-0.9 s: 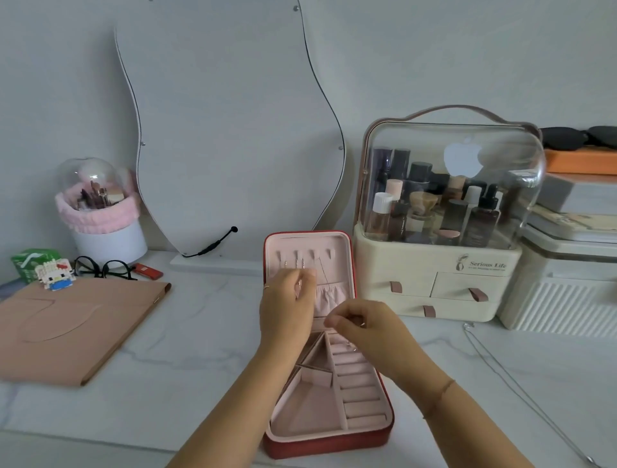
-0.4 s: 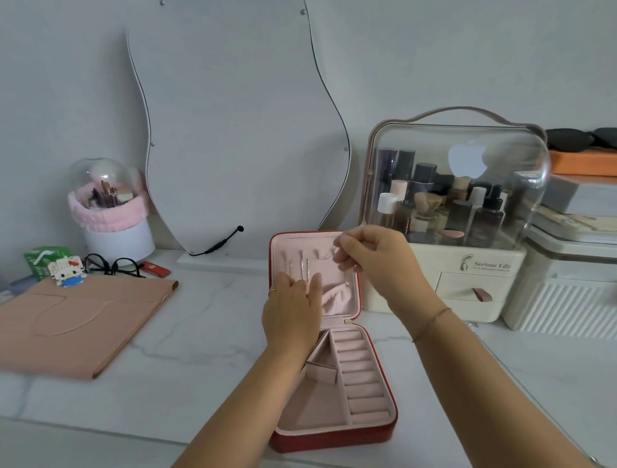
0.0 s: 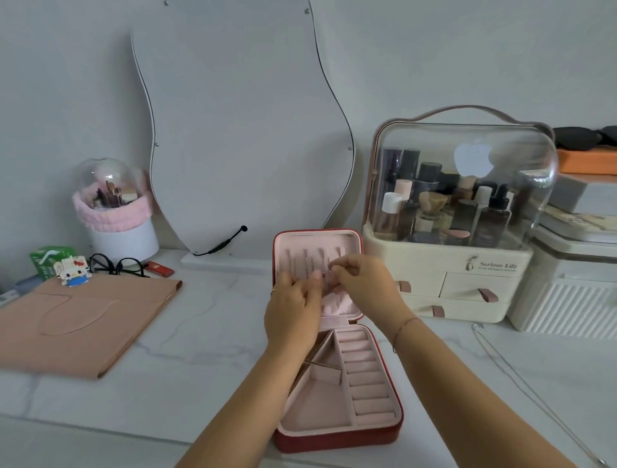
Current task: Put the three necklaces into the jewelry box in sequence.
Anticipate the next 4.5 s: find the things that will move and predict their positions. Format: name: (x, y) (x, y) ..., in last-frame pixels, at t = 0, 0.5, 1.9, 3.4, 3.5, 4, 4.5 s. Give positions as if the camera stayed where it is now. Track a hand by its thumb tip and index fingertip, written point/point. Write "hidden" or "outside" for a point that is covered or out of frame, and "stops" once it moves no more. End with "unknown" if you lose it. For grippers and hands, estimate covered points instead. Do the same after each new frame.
long silver chain necklace: (529, 392) (471, 330) (429, 303) (347, 278) (347, 290) (352, 323) (351, 285)
left hand: (313, 270)/(315, 290) (315, 270)/(315, 287) (387, 222)/(389, 232) (337, 274)/(336, 280) (344, 289)/(346, 294) (325, 289)/(328, 280) (335, 292)/(329, 305)
right hand: (338, 269)/(329, 273) (466, 322)/(468, 326) (387, 222)/(379, 219) (356, 271)/(357, 278) (349, 278)/(347, 297) (355, 313)/(365, 330) (361, 250)/(352, 256)

